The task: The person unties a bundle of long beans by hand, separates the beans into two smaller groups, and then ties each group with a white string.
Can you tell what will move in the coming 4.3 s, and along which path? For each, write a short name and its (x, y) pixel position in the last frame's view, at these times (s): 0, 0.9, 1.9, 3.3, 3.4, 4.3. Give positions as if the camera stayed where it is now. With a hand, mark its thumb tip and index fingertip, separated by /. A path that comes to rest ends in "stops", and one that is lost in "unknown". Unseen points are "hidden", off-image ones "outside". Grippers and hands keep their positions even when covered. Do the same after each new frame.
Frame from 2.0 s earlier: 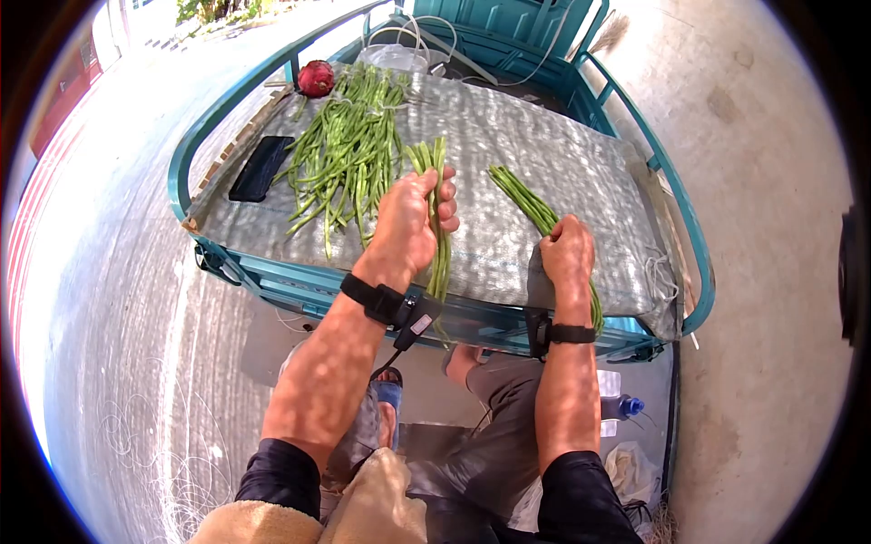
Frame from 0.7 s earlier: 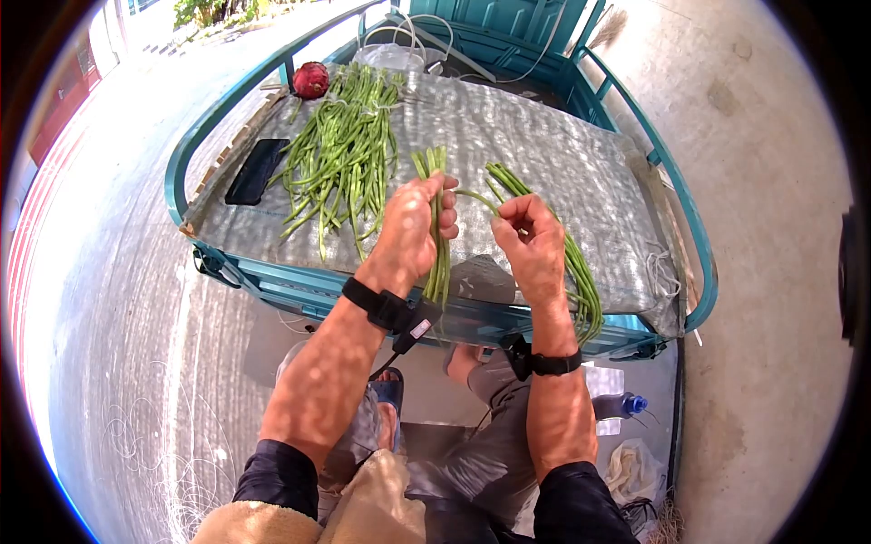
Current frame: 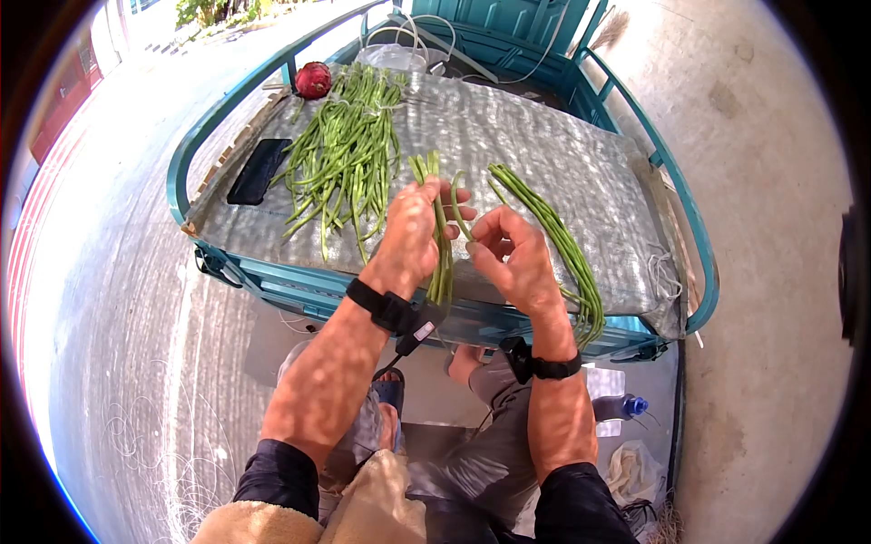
single long bean: (471, 241) (457, 264) (460, 266) hidden hidden hidden
single long bean: hidden (527, 240) (527, 240) (529, 240) (528, 240) (536, 217)
left hand: (431, 177)/(447, 185) (442, 169)/(454, 179) (449, 170)/(461, 180) (435, 173)/(447, 181) stops
right hand: (471, 247)/(480, 237) (467, 277)/(473, 266) (467, 279)/(477, 269) (528, 243)/(541, 239) (528, 242)/(539, 243) (533, 221)/(539, 221)

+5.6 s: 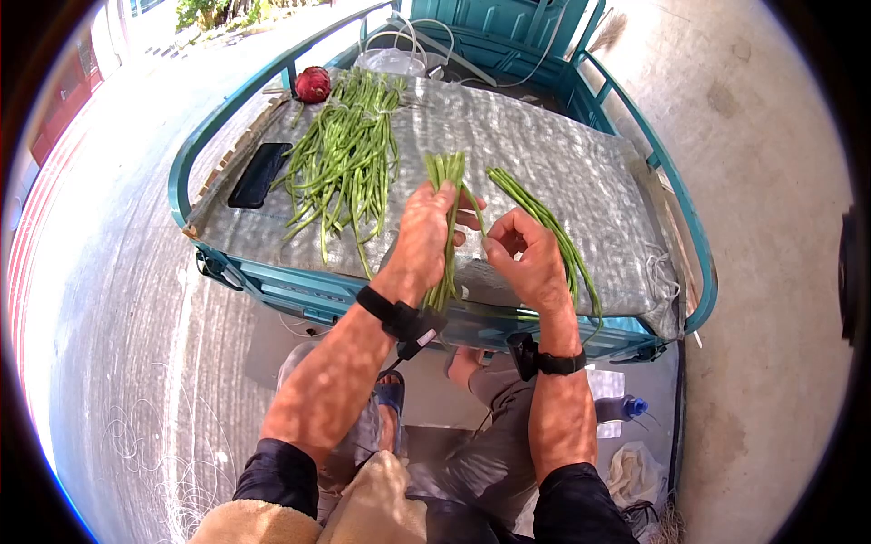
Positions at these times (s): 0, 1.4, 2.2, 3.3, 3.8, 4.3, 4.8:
bunch of long beans: (448, 228) (468, 223) (500, 239) (505, 256) (505, 262) (502, 257) (411, 212)
single long bean: (486, 239) (478, 257) hidden hidden hidden hidden hidden
left hand: (446, 182)/(461, 191) (482, 186)/(485, 198) (518, 219)/(527, 227) (530, 243)/(523, 242) (509, 267)/(512, 261) (523, 254)/(521, 265) (388, 127)/(410, 144)
right hand: (488, 243)/(496, 241) (502, 228)/(502, 227) (539, 220)/(535, 220) (530, 229)/(517, 218) (515, 236)/(519, 234) (536, 224)/(535, 227) (574, 240)/(567, 252)

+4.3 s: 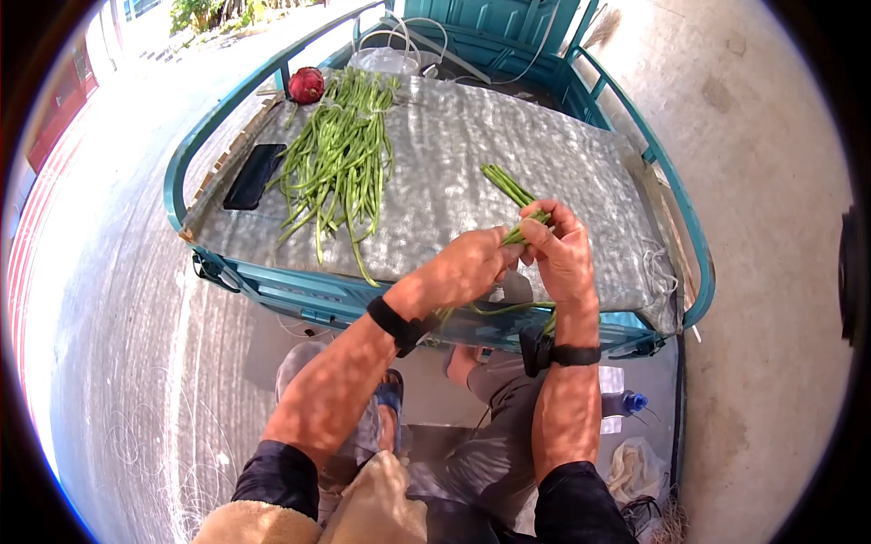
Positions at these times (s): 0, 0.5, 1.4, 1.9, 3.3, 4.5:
bunch of long beans: (495, 253) (403, 209) (409, 223) (450, 240) (443, 227) (449, 233)
single long bean: hidden hidden (546, 243) (508, 222) (472, 275) hidden
left hand: (517, 249)/(515, 261) (378, 125)/(400, 142) (394, 144)/(409, 161) (448, 192)/(463, 210) (433, 166)/(455, 175) (441, 180)/(459, 193)
right hand: (529, 219)/(528, 222) (569, 235)/(562, 248) (551, 246)/(558, 243) (503, 221)/(518, 222) (482, 287)/(489, 276) (520, 242)/(532, 238)

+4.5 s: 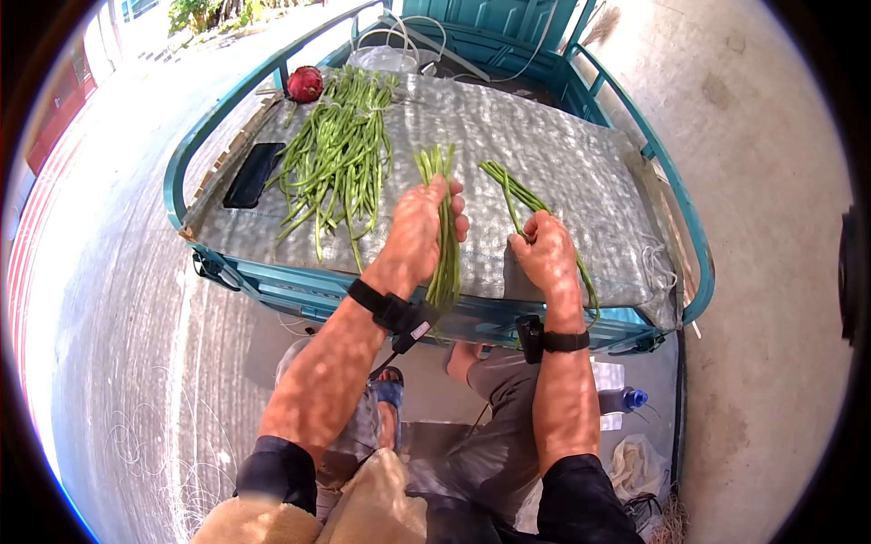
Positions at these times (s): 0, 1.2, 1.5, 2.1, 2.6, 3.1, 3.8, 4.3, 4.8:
bunch of long beans: (446, 228) (448, 234) (449, 234) (408, 226) (411, 223) (416, 224) (428, 227) (446, 238) (449, 228)
single long bean: (521, 235) (459, 243) (457, 246) hidden hidden hidden hidden hidden hidden
single long bean: hidden hidden hidden hidden (560, 241) (555, 235) (548, 219) (473, 236) (470, 263)
left hand: (438, 176)/(456, 189) (431, 180)/(451, 191) (438, 178)/(455, 192) (380, 159)/(399, 168) (386, 159)/(404, 167) (397, 163)/(412, 173) (416, 170)/(428, 184) (441, 187)/(460, 202) (439, 177)/(459, 190)
right hand: (518, 238)/(530, 234) (465, 248)/(474, 246) (462, 250)/(473, 248) (462, 294)/(465, 281) (558, 243)/(569, 242) (555, 239)/(561, 237) (545, 223)/(554, 222) (475, 237)/(484, 234) (480, 272)/(488, 268)

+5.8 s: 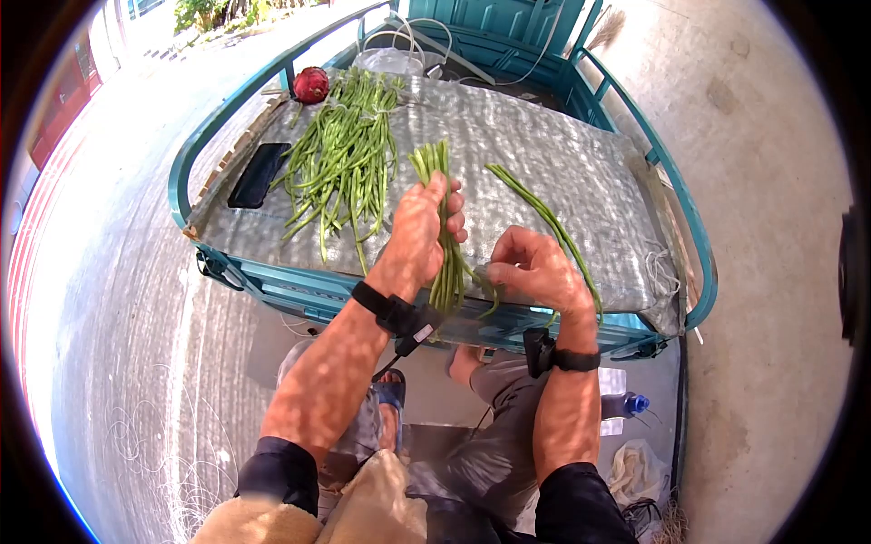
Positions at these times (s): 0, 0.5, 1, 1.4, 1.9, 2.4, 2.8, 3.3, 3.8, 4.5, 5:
bunch of long beans: (445, 226) (442, 233) (448, 237) (453, 240) stops
single long bean: hidden hidden hidden hidden (546, 235) (538, 240) (524, 234) (517, 218) (489, 235) (462, 244) (463, 265)
left hand: (438, 173)/(452, 185) (437, 181)/(449, 195) (447, 186)/(459, 202) (452, 191)/(464, 206) unknown
right hand: (495, 270)/(503, 265) (564, 241)/(574, 235) (567, 235)/(575, 237) (561, 230)/(566, 228) (552, 224)/(554, 225) (553, 235)/(556, 229) (531, 231)/(537, 233) (516, 218)/(518, 201) (493, 243)/(478, 218) (491, 261)/(477, 254) (482, 274)/(473, 267)

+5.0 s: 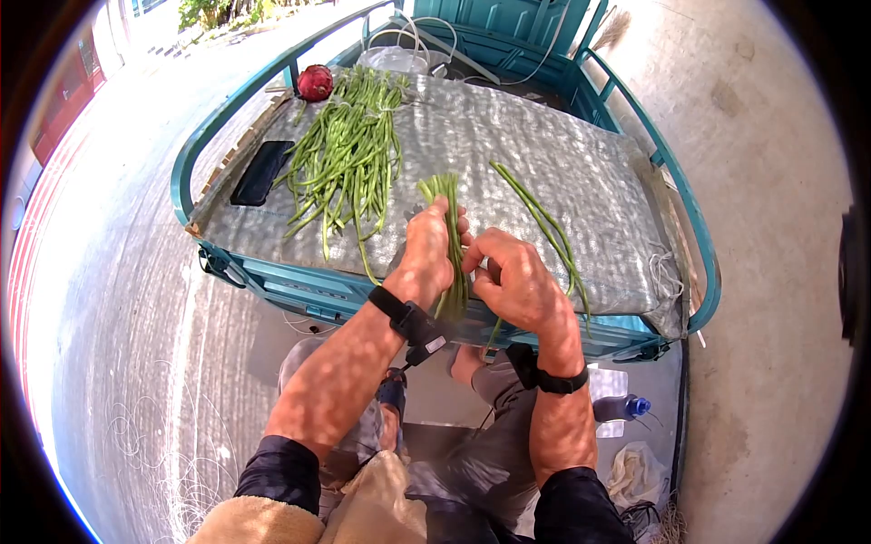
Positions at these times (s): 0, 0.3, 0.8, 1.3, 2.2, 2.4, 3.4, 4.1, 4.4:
single long bean: hidden hidden hidden hidden (525, 232) (518, 242) (473, 241) (464, 273) (468, 276)
left hand: (438, 195)/(459, 209) (451, 193)/(461, 208) (469, 199)/(467, 210) (464, 196)/(462, 207) (465, 202)/(466, 212) (464, 202)/(465, 215) (433, 189)/(459, 211) (445, 189)/(462, 209) (445, 190)/(462, 208)
right hand: (486, 275)/(477, 267) (484, 277)/(476, 269) (484, 281)/(477, 273) (523, 248)/(527, 238) (527, 237)/(530, 230) (520, 240)/(518, 222) (479, 246)/(479, 232) (472, 284)/(470, 268) (481, 286)/(477, 270)

